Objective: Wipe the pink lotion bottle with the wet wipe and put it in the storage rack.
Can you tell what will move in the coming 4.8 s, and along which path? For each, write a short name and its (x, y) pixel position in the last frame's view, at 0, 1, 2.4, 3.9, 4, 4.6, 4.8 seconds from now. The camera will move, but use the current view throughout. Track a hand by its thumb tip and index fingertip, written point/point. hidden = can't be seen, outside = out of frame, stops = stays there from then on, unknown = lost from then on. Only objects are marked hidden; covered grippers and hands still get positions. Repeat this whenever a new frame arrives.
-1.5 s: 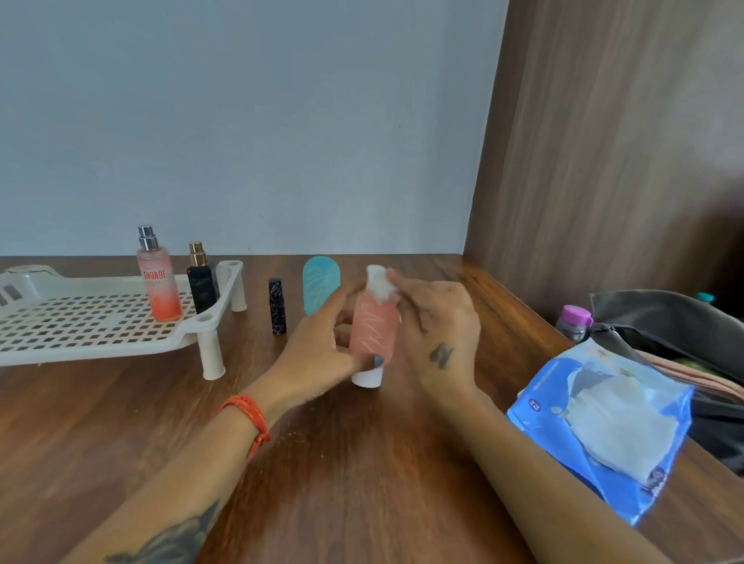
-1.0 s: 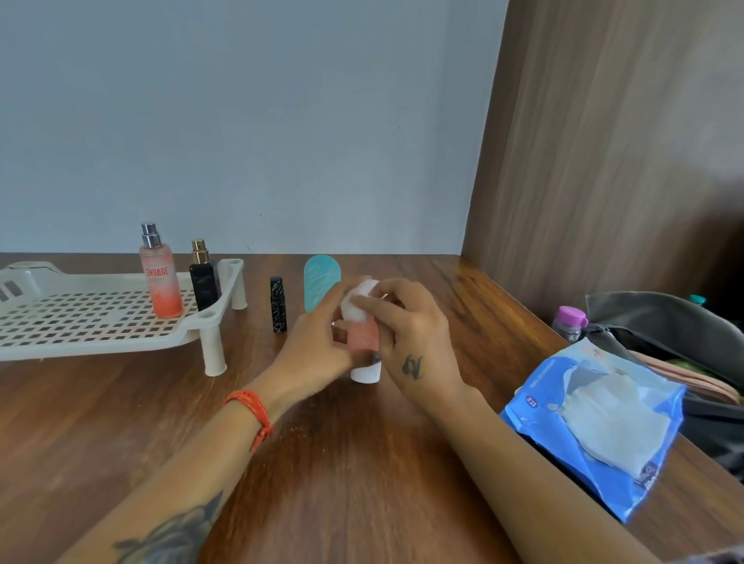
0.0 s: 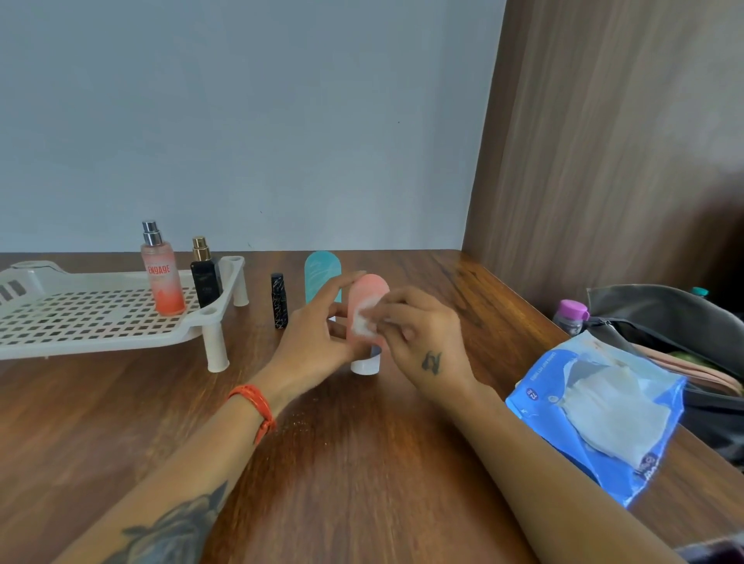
white wet wipe: (365, 321) (363, 298) (377, 303) (389, 318) (380, 351) (380, 293) (351, 321)
left hand: (385, 347)/(371, 275) (383, 348)/(374, 276) (383, 346)/(368, 273) (383, 363)/(369, 268) (385, 363)/(368, 268) (384, 364)/(370, 269) (379, 359)/(372, 272)
right hand: (381, 317)/(369, 305) (378, 293)/(373, 285) (380, 302)/(382, 301) (398, 315)/(386, 313) (389, 342)/(377, 342) (385, 298)/(378, 285) (365, 325)/(352, 317)

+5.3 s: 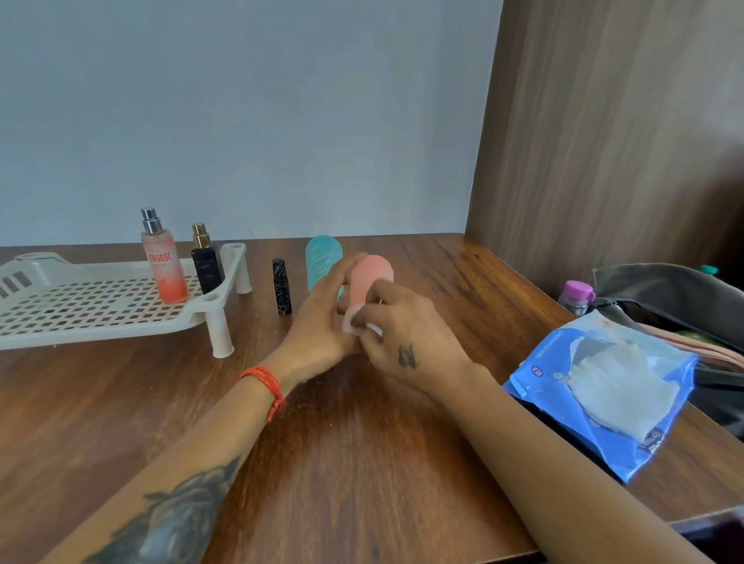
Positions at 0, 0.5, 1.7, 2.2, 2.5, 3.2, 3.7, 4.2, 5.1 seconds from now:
pink lotion bottle: (365, 293) (368, 300) (366, 306) (365, 297) (367, 305) (366, 299) (364, 301) (371, 307) (368, 307)
white wet wipe: (355, 320) (367, 308) (369, 272) (351, 306) (363, 272) (365, 326) (387, 304) (364, 287) (357, 306)
left hand: (383, 337)/(377, 258) (389, 344)/(374, 255) (393, 347)/(370, 253) (391, 343)/(382, 258) (396, 349)/(379, 255) (387, 349)/(368, 253) (386, 328)/(372, 247) stops
right hand: (363, 325)/(357, 319) (373, 314)/(370, 306) (378, 286)/(370, 271) (369, 327)/(359, 314) (372, 288)/(365, 271) (380, 326)/(364, 324) (380, 298)/(381, 288) (380, 294)/(369, 283) (375, 297)/(363, 286)

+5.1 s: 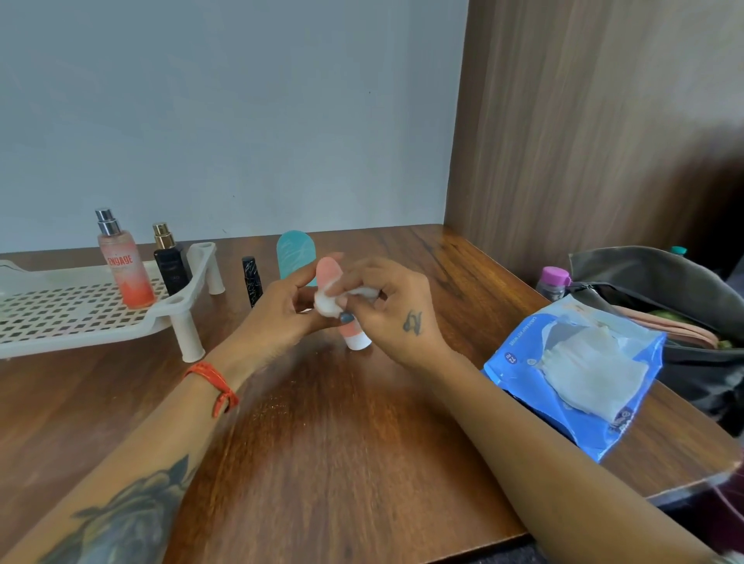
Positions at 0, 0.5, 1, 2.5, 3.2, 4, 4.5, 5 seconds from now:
white wet wipe: (329, 302) (346, 293) (345, 280) (352, 285) (364, 292) (357, 301) (352, 326) (363, 325)
left hand: (357, 320)/(348, 258) (356, 316)/(350, 254) (357, 321)/(355, 266) (365, 329)/(354, 265) (359, 325)/(353, 260) (351, 317)/(344, 257) (344, 314)/(329, 257) (346, 318)/(336, 258)
right hand: (347, 292)/(334, 281) (362, 289)/(348, 280) (359, 277)/(347, 270) (358, 278)/(348, 265) (364, 288)/(359, 284) (349, 293)/(349, 285) (339, 313)/(342, 307) (358, 311)/(355, 311)

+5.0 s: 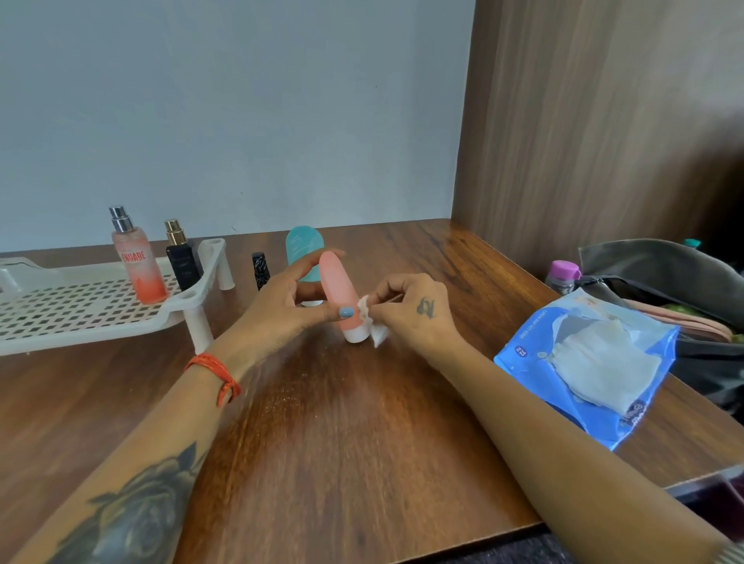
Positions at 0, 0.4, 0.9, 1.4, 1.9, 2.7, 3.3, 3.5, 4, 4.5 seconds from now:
white wet wipe: (372, 319) (369, 310) (358, 283) (366, 302) (369, 294) (363, 289) (342, 264) (364, 274) (362, 280) (352, 286)
left hand: (356, 311)/(345, 252) (355, 312)/(351, 252) (360, 317)/(355, 256) (355, 316)/(356, 256) (358, 316)/(357, 253) (358, 313)/(357, 253) (356, 314)/(355, 270) (361, 316)/(354, 248) (359, 316)/(354, 244) (356, 313)/(346, 252)
right hand: (367, 304)/(364, 305) (366, 296)/(363, 297) (365, 281)/(358, 276) (378, 297)/(363, 287) (371, 283)/(366, 276) (366, 283)/(361, 272) (366, 266)/(342, 249) (376, 283)/(360, 266) (374, 281)/(363, 272) (365, 288)/(353, 280)

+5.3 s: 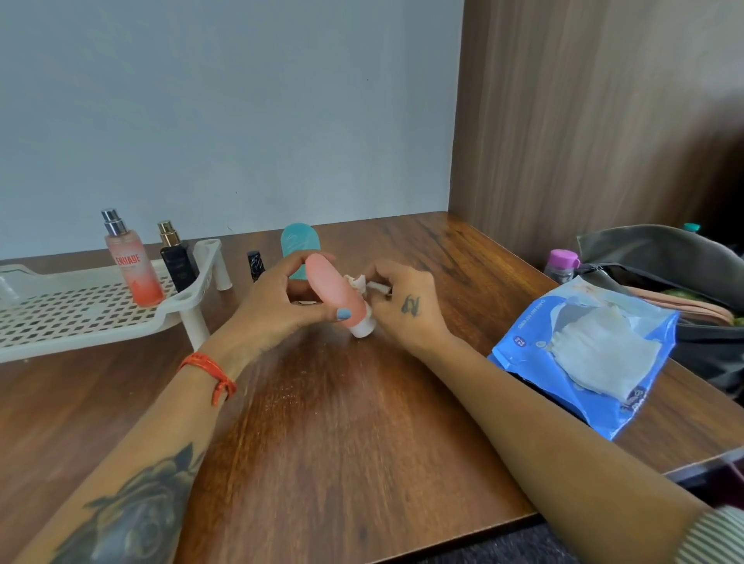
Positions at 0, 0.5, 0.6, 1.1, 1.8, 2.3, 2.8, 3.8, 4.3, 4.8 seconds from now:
white wet wipe: (360, 285) (365, 287) (363, 299) (343, 269) (358, 303) (362, 297) (366, 285) (349, 281) (352, 275) (373, 297)
left hand: (349, 315)/(337, 258) (352, 316)/(344, 257) (351, 315)/(344, 257) (352, 311)/(341, 255) (351, 297)/(318, 262) (347, 301)/(330, 251) (333, 305)/(326, 242) (336, 292)/(326, 250) (353, 295)/(342, 239) (345, 290)/(335, 239)
right hand: (365, 288)/(362, 290) (366, 290)/(361, 289) (368, 292)/(362, 290) (351, 286)/(341, 266) (360, 309)/(356, 286) (365, 301)/(350, 280) (346, 284)/(350, 276) (354, 281)/(340, 267) (358, 281)/(340, 267) (372, 304)/(358, 283)

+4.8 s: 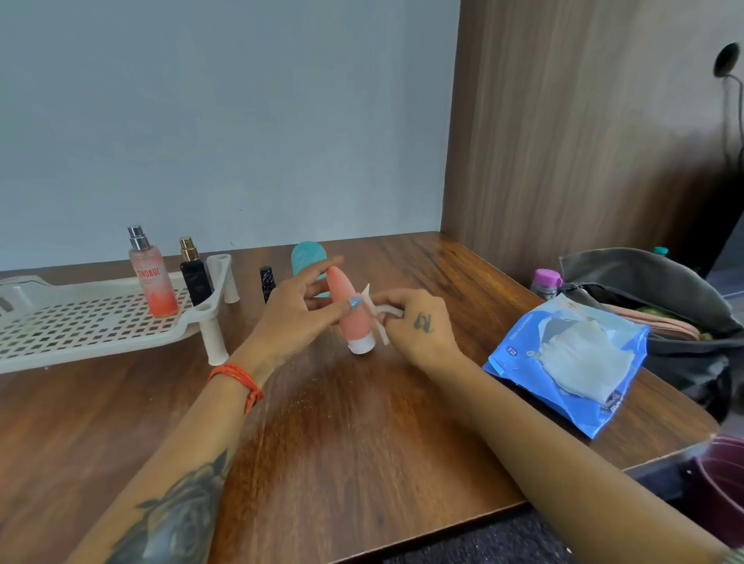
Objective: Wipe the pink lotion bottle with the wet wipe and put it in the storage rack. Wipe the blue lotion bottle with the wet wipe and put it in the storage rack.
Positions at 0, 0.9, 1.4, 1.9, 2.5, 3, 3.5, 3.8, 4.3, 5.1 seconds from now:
pink lotion bottle: (350, 309) (351, 307) (194, 236) (50, 218) (95, 276) (99, 277) (106, 275) stops
white wet wipe: (375, 310) (407, 337) (407, 337) (407, 337) (407, 337) (407, 337) (407, 337) (407, 337) (392, 337) (371, 263)
blue lotion bottle: (309, 267) (309, 267) (309, 267) (309, 267) (309, 267) (309, 267) (309, 267) (309, 267) (309, 267) (335, 298)
left hand: (354, 303)/(345, 256) (364, 295)/(339, 245) (112, 205)/(114, 193) (23, 238)/(51, 244) (34, 247)/(63, 257) (38, 248)/(62, 257) (55, 226)/(23, 197) (236, 244)/(204, 197) (326, 291)/(313, 267) (302, 266)/(301, 248)
right hand: (378, 316)/(364, 297) (347, 283)/(337, 274) (208, 214)/(197, 198) (64, 184)/(33, 173) (99, 248)/(79, 242) (96, 253)/(76, 241) (108, 207)/(105, 168) (259, 225)/(261, 183) (401, 335)/(382, 332) (333, 262)/(342, 269)

